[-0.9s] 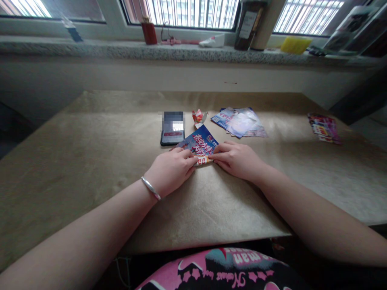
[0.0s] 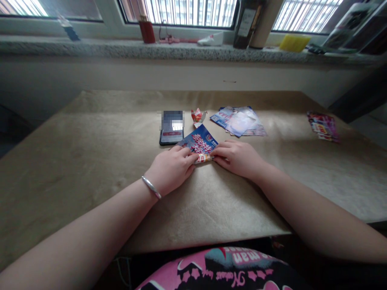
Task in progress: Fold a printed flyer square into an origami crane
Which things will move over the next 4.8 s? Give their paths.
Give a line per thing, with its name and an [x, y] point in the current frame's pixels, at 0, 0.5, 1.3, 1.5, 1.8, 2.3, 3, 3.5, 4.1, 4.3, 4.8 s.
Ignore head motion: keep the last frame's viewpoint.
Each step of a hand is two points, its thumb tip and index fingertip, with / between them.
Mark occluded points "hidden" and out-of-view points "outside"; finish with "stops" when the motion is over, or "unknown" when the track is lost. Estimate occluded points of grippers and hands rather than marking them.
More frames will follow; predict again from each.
left hand: [195, 165]/[198, 159] [196, 165]/[199, 159] [200, 169]/[203, 157] [203, 172]/[204, 156] [207, 180]/[206, 156] [207, 180]/[209, 159] [208, 179]/[211, 158] [208, 180]/[211, 160] stops
right hand: [215, 159]/[211, 157] [215, 159]/[212, 159] [219, 157]/[216, 160] [219, 158]/[215, 160] [222, 157]/[216, 160] [226, 157]/[219, 161] [220, 161]/[214, 163] [220, 161]/[214, 164] [226, 159]/[223, 164] [229, 158]/[225, 164] [234, 157]/[232, 163]

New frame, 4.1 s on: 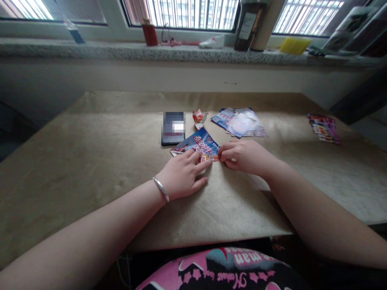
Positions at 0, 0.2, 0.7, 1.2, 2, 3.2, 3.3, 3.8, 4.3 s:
left hand: [208, 179]/[212, 162] [208, 179]/[212, 162] [208, 179]/[212, 162] [208, 180]/[211, 162] [208, 179]/[212, 161] [208, 175]/[212, 161] [207, 175]/[212, 161] [201, 172]/[208, 164] [197, 169]/[204, 167]
right hand: [227, 160]/[224, 164] [229, 159]/[225, 164] [234, 158]/[232, 164] [239, 156]/[237, 162] [230, 157]/[226, 161] [218, 161]/[216, 166] stops

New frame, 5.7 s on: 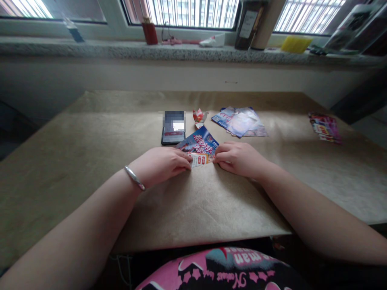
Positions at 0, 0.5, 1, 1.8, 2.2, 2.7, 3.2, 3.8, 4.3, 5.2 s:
blue printed flyer being folded: [201, 147] [200, 146] [200, 146] [200, 145] [201, 146] [203, 148] [203, 146] [212, 153] [216, 161] [211, 144]
left hand: [186, 168]/[190, 171] [181, 169]/[188, 173] [179, 168]/[186, 173] [184, 169]/[193, 170] [183, 169]/[191, 171] [183, 168]/[187, 173] [191, 172]/[196, 160] [198, 169]/[206, 169] [196, 167]/[204, 169] [195, 166]/[202, 160]
right hand: [220, 161]/[216, 164] [220, 161]/[217, 164] [220, 161]/[217, 164] [217, 164]/[207, 165] [225, 159]/[217, 165] [240, 151]/[230, 160] [238, 151]/[233, 158] [223, 153]/[213, 139] [223, 152]/[217, 148] [223, 149]/[219, 148]

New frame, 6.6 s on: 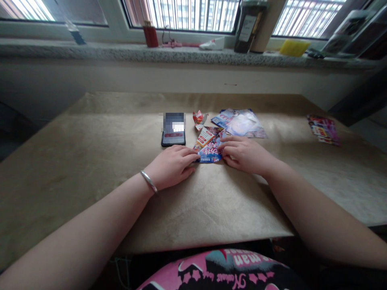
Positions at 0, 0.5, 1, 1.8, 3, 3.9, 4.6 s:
blue printed flyer being folded: [210, 146] [215, 150] [216, 151] [219, 149] [214, 149] stops
left hand: [195, 169]/[201, 158] [197, 171]/[206, 162] [197, 172]/[208, 158] [202, 178]/[211, 163] [204, 181]/[215, 162] [201, 180]/[213, 166] [200, 176]/[210, 169]
right hand: [225, 157]/[222, 160] [223, 153]/[226, 158] [224, 150]/[227, 154] [228, 145]/[232, 146] [216, 154]/[214, 155] stops

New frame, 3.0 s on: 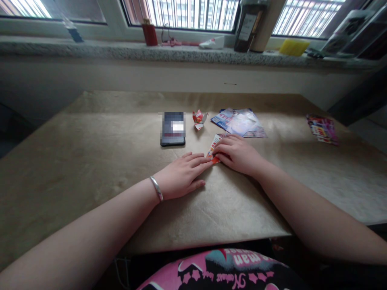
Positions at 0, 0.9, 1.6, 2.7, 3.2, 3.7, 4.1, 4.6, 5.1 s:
left hand: [205, 181]/[216, 162] [202, 180]/[214, 167] [201, 176]/[211, 169] [198, 174]/[203, 174] [198, 174]/[206, 171] [200, 173]/[206, 171] [202, 172]/[205, 171] [198, 172]/[203, 172] [194, 170]/[204, 171]
right hand: [217, 154]/[215, 155] [214, 156]/[218, 156] [214, 156]/[218, 155] [209, 161]/[213, 159] stops

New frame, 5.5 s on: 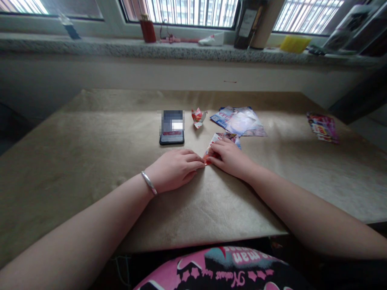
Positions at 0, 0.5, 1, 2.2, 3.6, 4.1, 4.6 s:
blue printed flyer being folded: [214, 145] [217, 142] [217, 143] [213, 144] [211, 147] [207, 143] [208, 143]
left hand: [197, 171]/[206, 168] [198, 170]/[204, 168] [193, 168]/[198, 168] [193, 165]/[195, 166] [194, 165]/[198, 166] [194, 165]/[202, 162] [193, 162]/[197, 162]
right hand: [207, 158]/[212, 159] [210, 160]/[208, 162] [208, 164]/[201, 167] [213, 162]/[204, 164] [220, 160]/[212, 163] [215, 158]/[207, 159] [210, 165]/[203, 163]

